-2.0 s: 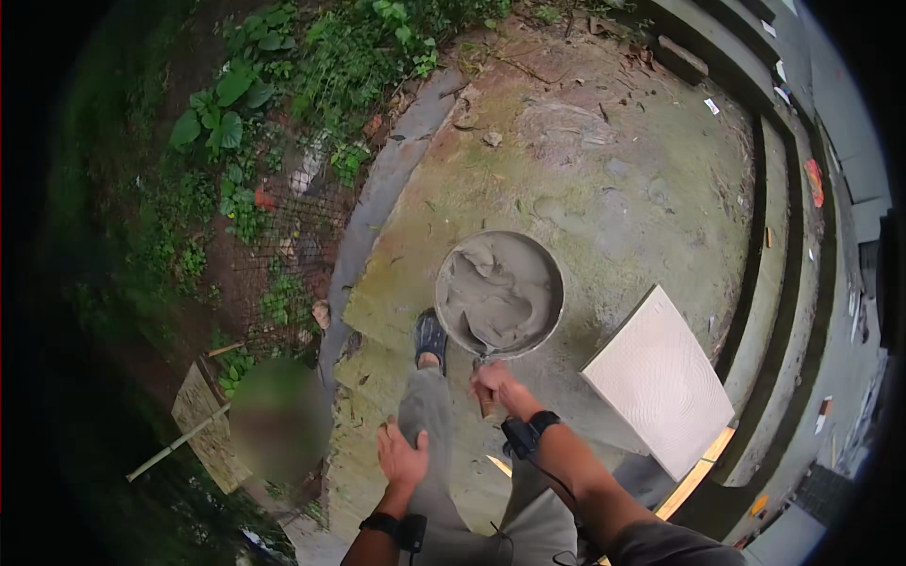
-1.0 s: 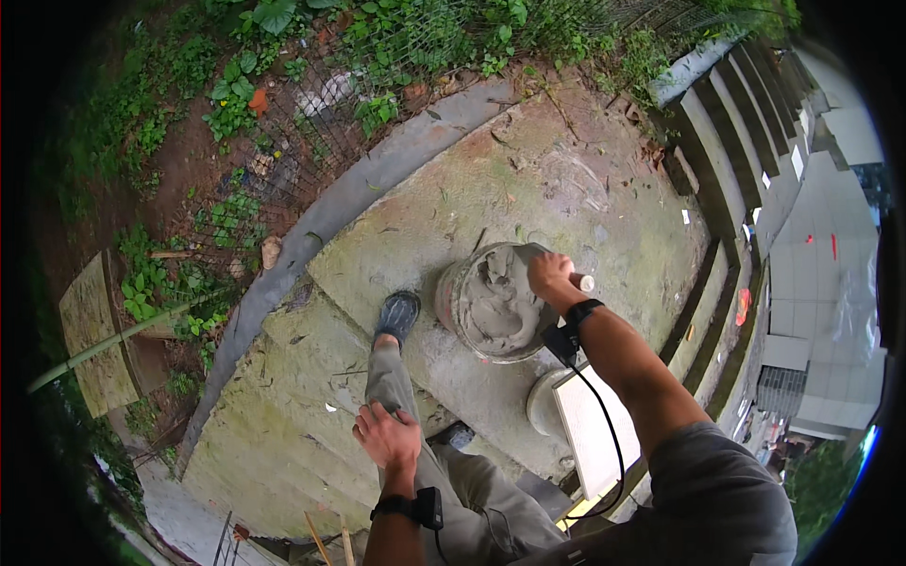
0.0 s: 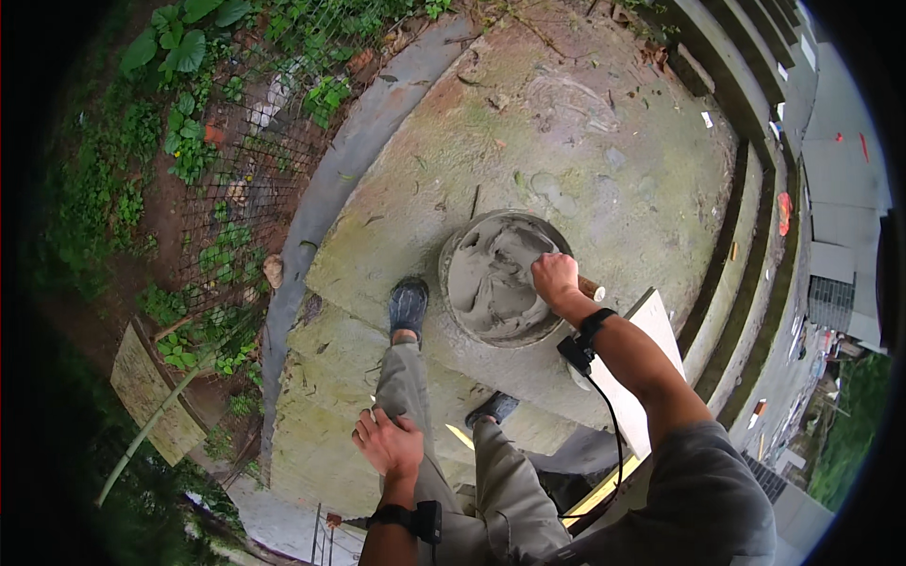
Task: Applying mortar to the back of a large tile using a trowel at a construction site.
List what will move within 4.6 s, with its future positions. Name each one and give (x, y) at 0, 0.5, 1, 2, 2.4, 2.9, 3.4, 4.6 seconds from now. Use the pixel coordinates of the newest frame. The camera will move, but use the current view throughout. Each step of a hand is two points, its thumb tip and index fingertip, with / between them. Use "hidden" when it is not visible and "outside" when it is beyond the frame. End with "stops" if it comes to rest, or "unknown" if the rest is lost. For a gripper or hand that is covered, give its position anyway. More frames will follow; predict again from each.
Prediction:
steel trowel with wooden handle: (546, 260) (502, 284) (501, 292) (663, 431) (575, 319) (500, 332) (485, 305) (640, 403)
left hand: (398, 420)/(380, 412) (381, 392)/(363, 376) (395, 401)/(378, 387) (413, 416)/(397, 407) (408, 415)/(392, 408) (367, 388)/(350, 378) (366, 366)/(351, 351) (400, 403)/(381, 392)
right hand: (543, 273)/(546, 274) (497, 297)/(504, 312) (501, 312)/(504, 326) (646, 456)/(657, 457) (589, 360)/(598, 351) (505, 340)/(518, 348) (477, 308)/(480, 324) (634, 438)/(641, 434)

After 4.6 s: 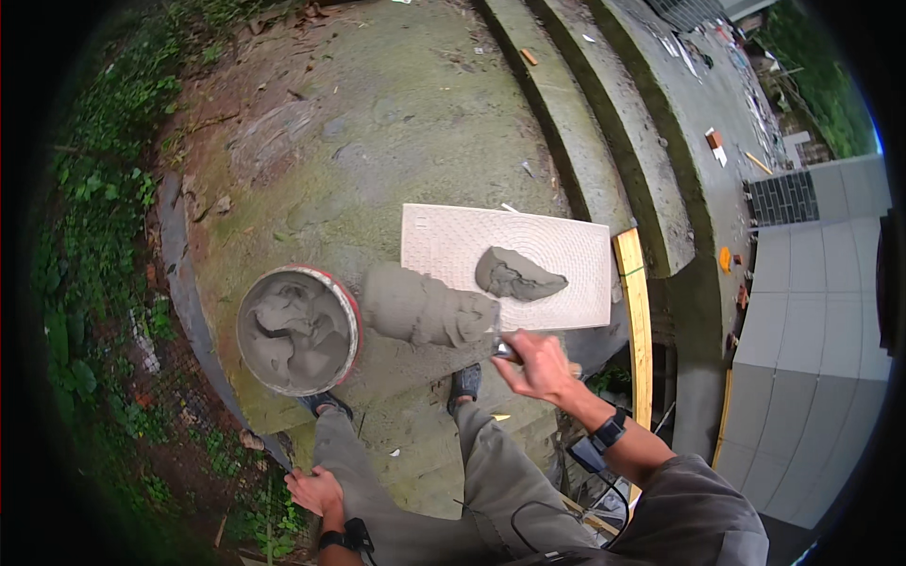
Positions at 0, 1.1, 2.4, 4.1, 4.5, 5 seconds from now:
steel trowel with wooden handle: (467, 323) (318, 301) (307, 350) (310, 318) (316, 351) (404, 352)
right hand: (497, 361)/(506, 347) (329, 322)/(336, 318) (327, 369)/(340, 364) (324, 341)/(327, 331) (334, 358)/(343, 348) (455, 384)/(465, 375)

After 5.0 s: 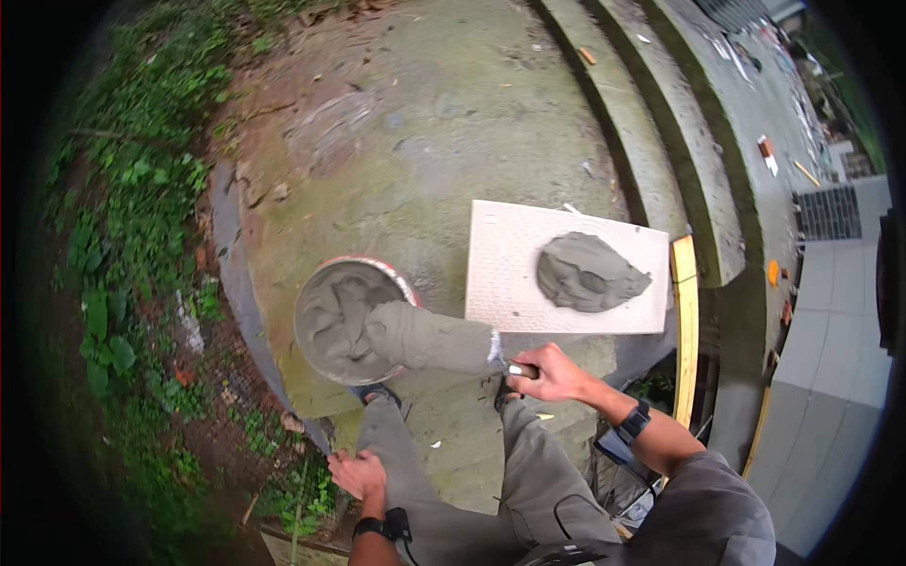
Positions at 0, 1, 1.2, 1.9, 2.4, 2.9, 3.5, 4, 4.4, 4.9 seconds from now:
steel trowel with wooden handle: (470, 350) (407, 352) (442, 374) (420, 365) (615, 365) (655, 264) (682, 271) (551, 304) (628, 305) (586, 271)
left hand: (360, 457)/(344, 455) (377, 472)/(364, 472) (376, 475)/(364, 474) (373, 467)/(359, 466) (371, 472)/(349, 467) (402, 548)/(401, 547) (435, 545)/(431, 543) (429, 550)/(425, 546) (424, 546)/(417, 540) (421, 489)/(411, 482)
right hand: (517, 383)/(528, 375) (433, 360)/(436, 357) (475, 382)/(478, 381) (431, 386)/(448, 383) (622, 400)/(627, 397) (653, 283)/(647, 291) (683, 288)/(679, 304) (562, 325)/(556, 342) (631, 329)/(633, 329) (585, 290)/(588, 305)

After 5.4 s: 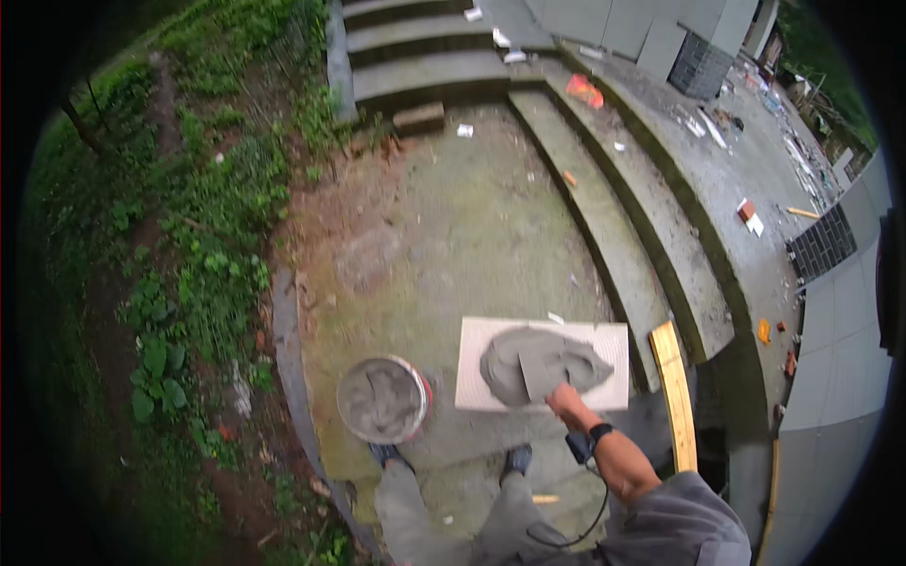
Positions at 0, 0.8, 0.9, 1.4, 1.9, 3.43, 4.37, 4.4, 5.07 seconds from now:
steel trowel with wooden handle: (546, 379) (499, 395) (502, 397) (518, 370) (502, 399) (616, 385) (607, 388) (612, 388) (578, 416)
left hand: (408, 545)/(403, 541) outside/(396, 565) outside/(399, 562) outside outside outside/(400, 565) stops
right hand: (548, 398)/(555, 404) (504, 410)/(505, 414) (510, 411)/(516, 412) (525, 382)/(532, 385) (504, 414)/(512, 425) (617, 406)/(620, 406) (619, 400)/(620, 399) (624, 396)/(626, 396) (581, 427)/(583, 437)

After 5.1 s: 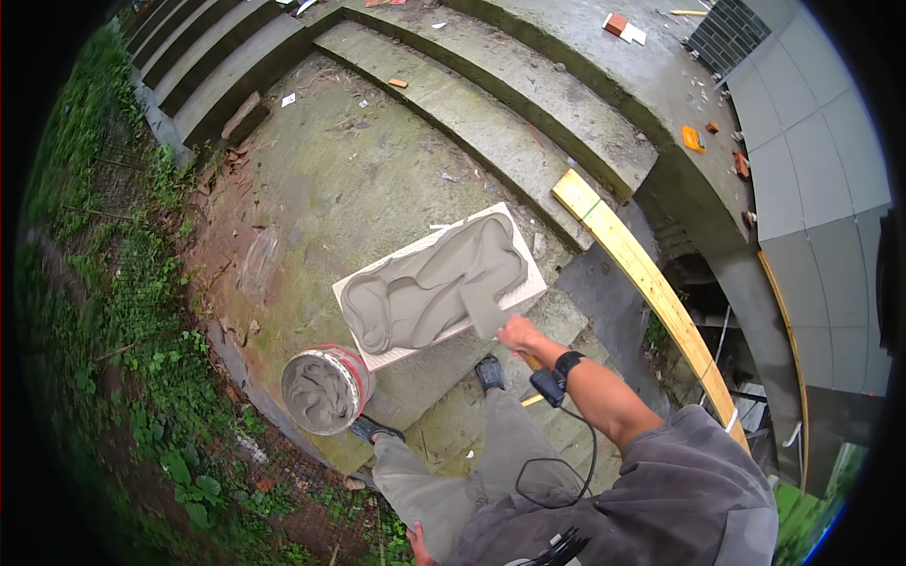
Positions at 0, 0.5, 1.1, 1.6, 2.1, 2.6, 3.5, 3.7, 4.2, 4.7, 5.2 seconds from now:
steel trowel with wooden handle: (488, 318) (530, 301) (444, 340) (444, 316) (450, 319) (437, 353) (572, 324) (567, 292) (565, 271) (536, 238) (497, 228)
right hand: (497, 329)/(507, 337) (541, 319)/(546, 318) (459, 352)/(469, 351) (472, 326)/(476, 321) (467, 332)/(477, 325) (446, 377)/(453, 381) (572, 349)/(579, 351) (580, 315)/(586, 315) (584, 281)/(589, 284) (557, 247)/(566, 247) (520, 223)/(525, 222)

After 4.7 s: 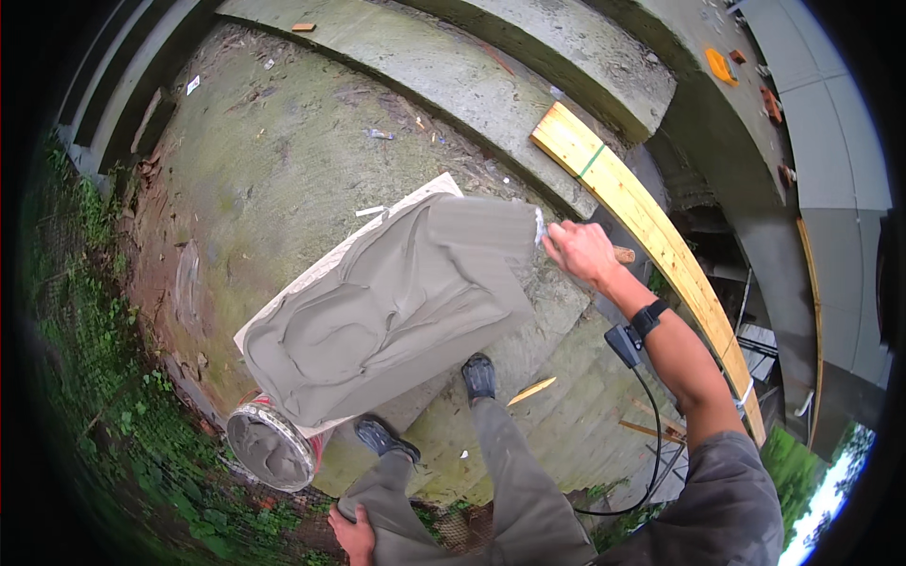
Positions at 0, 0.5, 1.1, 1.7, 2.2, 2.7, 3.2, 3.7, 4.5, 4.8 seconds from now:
steel trowel with wooden handle: (510, 228) (434, 232) (376, 273) (390, 202) (311, 250) (369, 233) (282, 324) (272, 321) (273, 300) (266, 322)
left hand: (362, 509)/(331, 504) (353, 494)/(335, 497) (335, 488)/(325, 493) (331, 489)/(323, 493) (339, 488)/(333, 495) (332, 489)/(328, 492) (335, 491)/(333, 496) (338, 495)/(338, 499) (357, 500)/(355, 504) (361, 504)/(362, 508)
right hand: (546, 240)/(560, 238) (474, 224)/(485, 217) (413, 278)/(421, 268) (419, 205)/(435, 202) (327, 257)/(341, 249) (387, 249)/(398, 244) (291, 325)/(308, 316) (285, 323)/(295, 313) (283, 302)/(292, 291) (275, 323)/(281, 310)

